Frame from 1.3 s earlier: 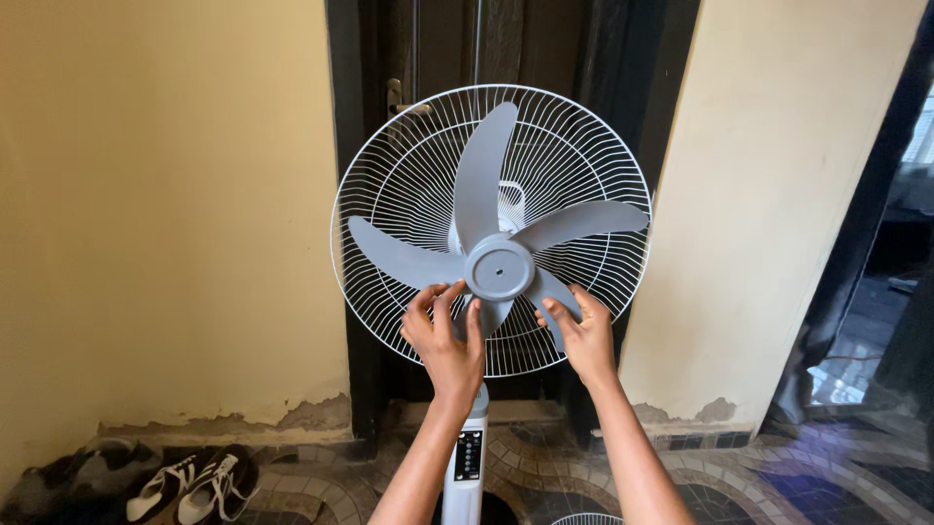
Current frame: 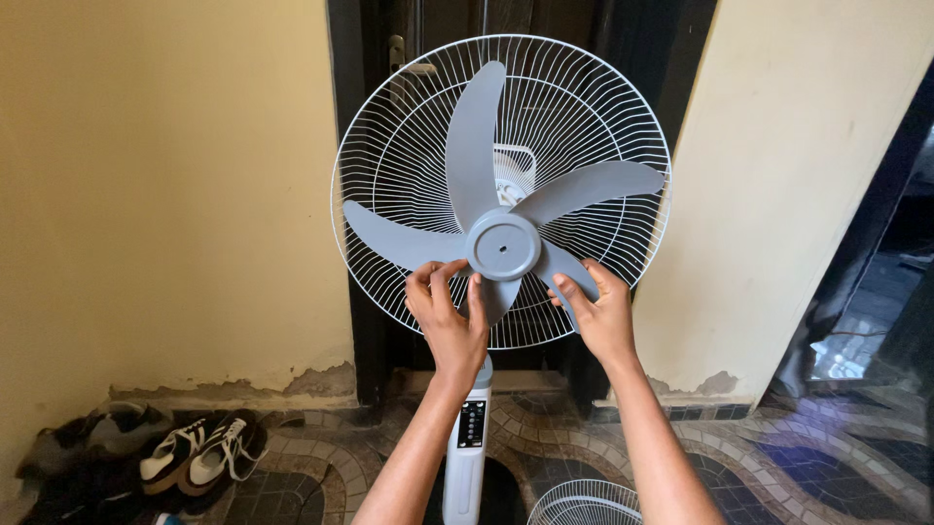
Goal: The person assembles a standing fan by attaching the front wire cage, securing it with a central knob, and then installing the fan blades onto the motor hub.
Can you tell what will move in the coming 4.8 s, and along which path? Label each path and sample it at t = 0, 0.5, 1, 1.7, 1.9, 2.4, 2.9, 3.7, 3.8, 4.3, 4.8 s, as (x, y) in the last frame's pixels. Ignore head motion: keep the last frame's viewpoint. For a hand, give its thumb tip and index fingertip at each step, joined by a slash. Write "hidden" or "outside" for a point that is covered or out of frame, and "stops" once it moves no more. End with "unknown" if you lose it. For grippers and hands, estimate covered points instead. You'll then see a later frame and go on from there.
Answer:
grey five-blade fan propeller: (504, 248) (502, 243) (500, 240) (495, 229) (498, 230) (493, 225) (494, 225) (498, 237) stops
left hand: (476, 279)/(459, 262) (474, 278)/(458, 262) (477, 279)/(461, 256) (486, 287)/(456, 245) (492, 289)/(459, 238) (494, 296)/(467, 238) (493, 297)/(470, 238) (467, 282)/(465, 249) (468, 280)/(464, 244) (489, 295)/(492, 236) (495, 300)/(492, 237)
right hand: (558, 275)/(559, 277) (555, 269)/(579, 253) (553, 268)/(548, 241) (524, 293)/(535, 235) (521, 298)/(531, 240) (521, 293)/(528, 237) (524, 296)/(527, 240) (510, 301)/(502, 293) (540, 279)/(536, 261) (547, 280)/(549, 240) (520, 297)/(526, 264)

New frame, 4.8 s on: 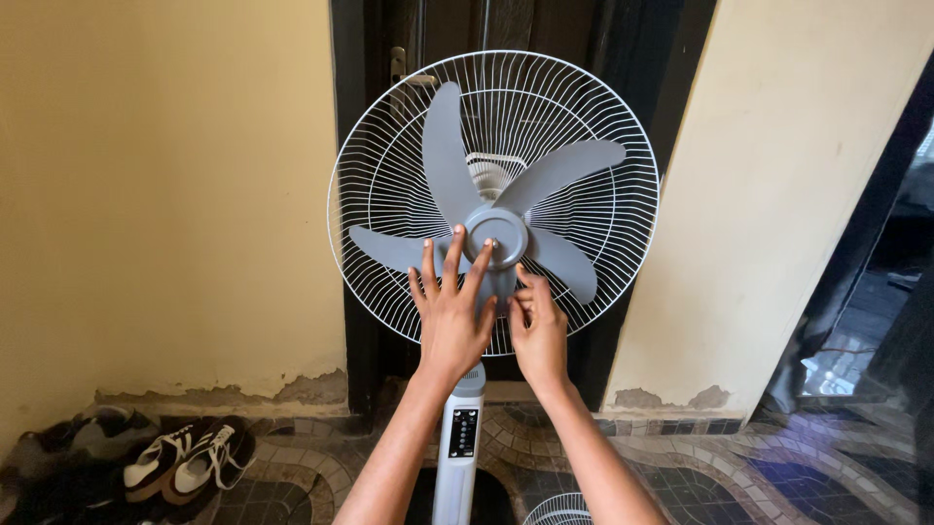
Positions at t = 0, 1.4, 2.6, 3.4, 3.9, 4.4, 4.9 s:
grey five-blade fan propeller: (495, 239) (497, 240) (494, 239) (497, 237) (500, 311) stops
left hand: (488, 302)/(486, 242) (491, 301)/(491, 245) (490, 299)/(490, 245) (497, 299)/(483, 251) (499, 456)/(503, 432) (466, 524)/(467, 501) (466, 523)/(463, 502)
right hand: (512, 300)/(518, 269) (543, 287)/(543, 249) (532, 295)/(541, 245) (518, 308)/(530, 257) (516, 470)/(508, 451) outside outside

